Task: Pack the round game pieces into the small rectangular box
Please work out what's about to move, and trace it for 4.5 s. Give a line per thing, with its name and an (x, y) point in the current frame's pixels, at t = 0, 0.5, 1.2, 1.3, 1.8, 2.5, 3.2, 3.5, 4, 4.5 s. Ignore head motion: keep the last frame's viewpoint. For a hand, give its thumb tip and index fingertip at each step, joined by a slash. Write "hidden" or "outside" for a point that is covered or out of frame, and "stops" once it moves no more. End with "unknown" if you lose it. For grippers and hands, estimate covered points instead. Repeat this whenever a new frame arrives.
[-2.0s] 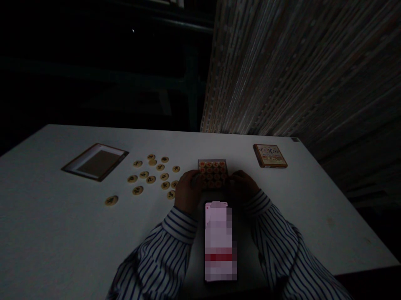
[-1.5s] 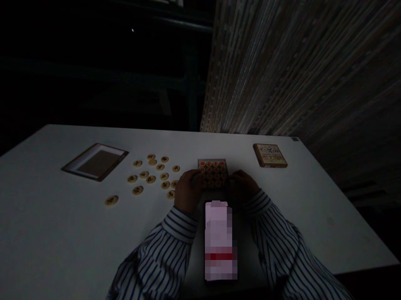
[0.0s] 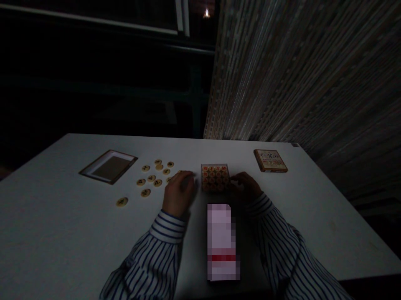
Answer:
round wooden game piece: (180, 187) (180, 187) (179, 188) (179, 188) (178, 188) (179, 189) (182, 187) (188, 182) (205, 175) hidden
left hand: (193, 180)/(193, 174) (173, 180)/(173, 174) (177, 186)/(176, 178) (178, 186)/(176, 179) (181, 190)/(180, 184) (182, 189)/(180, 185) (186, 187)/(186, 181) (192, 185)/(189, 177) (208, 179)/(206, 170) (212, 186)/(211, 175)
right hand: (231, 185)/(230, 180) (231, 177)/(228, 173) (211, 168)/(209, 166) (206, 168)/(205, 167) (197, 178)/(195, 173) (198, 177)/(196, 173) (203, 175)/(201, 171) (210, 177)/(209, 175) (220, 174)/(219, 173) (216, 178)/(216, 178)

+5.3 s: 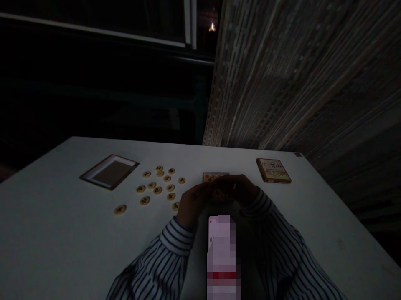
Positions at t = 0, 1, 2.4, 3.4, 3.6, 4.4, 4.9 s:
left hand: (210, 191)/(212, 183) (210, 189)/(213, 180) (210, 190)/(211, 184) (203, 191)/(203, 185) stops
right hand: (218, 188)/(212, 184) (214, 191)/(211, 186) (214, 194)/(212, 187) (223, 196)/(222, 193) stops

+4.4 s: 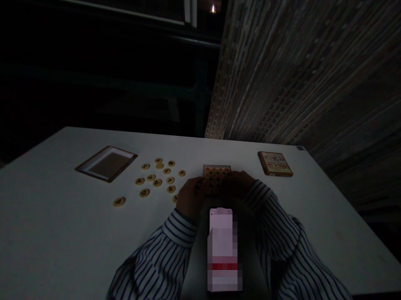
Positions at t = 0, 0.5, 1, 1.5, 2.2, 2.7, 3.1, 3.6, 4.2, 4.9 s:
left hand: (205, 184)/(204, 179) (204, 184)/(203, 179) (205, 185)/(204, 179) (205, 184)/(205, 180) (204, 184)/(204, 179) (205, 185)/(205, 180) (204, 184)/(204, 180) (206, 185)/(206, 181) (204, 186)/(205, 183) (162, 184)/(162, 180)
right hand: (223, 190)/(224, 187) (224, 190)/(222, 187) (224, 191)/(223, 189) (223, 191)/(223, 189) (230, 192)/(227, 187) (231, 192)/(229, 188) (234, 188)/(233, 183) (237, 184)/(238, 185) (234, 182)/(234, 182) (214, 180)/(215, 178)

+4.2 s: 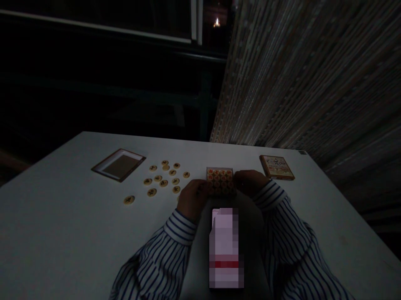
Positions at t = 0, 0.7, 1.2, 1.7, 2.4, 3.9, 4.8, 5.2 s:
round wooden game piece: (177, 189) (177, 189) (176, 190) (175, 191) (173, 185) (200, 183) hidden hidden
left hand: (207, 186)/(208, 184) (169, 184)/(168, 180) (175, 191)/(175, 186) (175, 193)/(176, 187) (175, 189)/(173, 182) (202, 187)/(199, 177) (210, 191)/(212, 183) (210, 191)/(210, 184)
right hand: (236, 183)/(236, 183) (217, 181)/(218, 180) (200, 181)/(199, 180) (201, 181)/(201, 180) (202, 182)/(201, 180) (222, 179)/(222, 177) (214, 186)/(215, 184) (215, 185)/(214, 184)

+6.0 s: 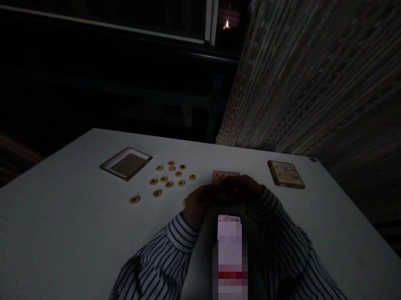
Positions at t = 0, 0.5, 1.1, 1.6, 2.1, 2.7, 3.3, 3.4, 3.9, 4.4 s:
right hand: (224, 190)/(218, 190) (222, 192)/(217, 190) (224, 193)/(218, 190) (222, 197)/(218, 193) (221, 196)/(217, 191) (225, 195)/(225, 189) (223, 195)/(225, 192) stops

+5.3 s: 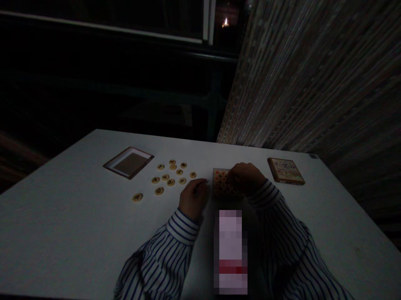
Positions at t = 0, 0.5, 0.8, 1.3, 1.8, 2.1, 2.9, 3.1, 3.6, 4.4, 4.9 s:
round wooden game piece: (182, 181) hidden hidden hidden (182, 181) (182, 182) (183, 175) (187, 175) (201, 175) (214, 178) hidden
left hand: (206, 187)/(206, 181) (185, 171)/(184, 166) (179, 176)/(178, 172) (183, 182)/(181, 177) (184, 183)/(181, 178) (184, 183)/(181, 179) (186, 178)/(183, 172) (190, 179)/(187, 172) (203, 179)/(201, 171) (215, 187)/(213, 178) (214, 188)/(212, 180)
right hand: (232, 180)/(231, 178) (225, 174)/(226, 175) (217, 170)/(216, 171) (205, 176)/(204, 173) (205, 178)/(204, 175) (206, 178)/(204, 174) (214, 174)/(212, 169) (214, 173)/(213, 169) (219, 174)/(217, 171) (221, 179)/(219, 176) (220, 181)/(217, 177)

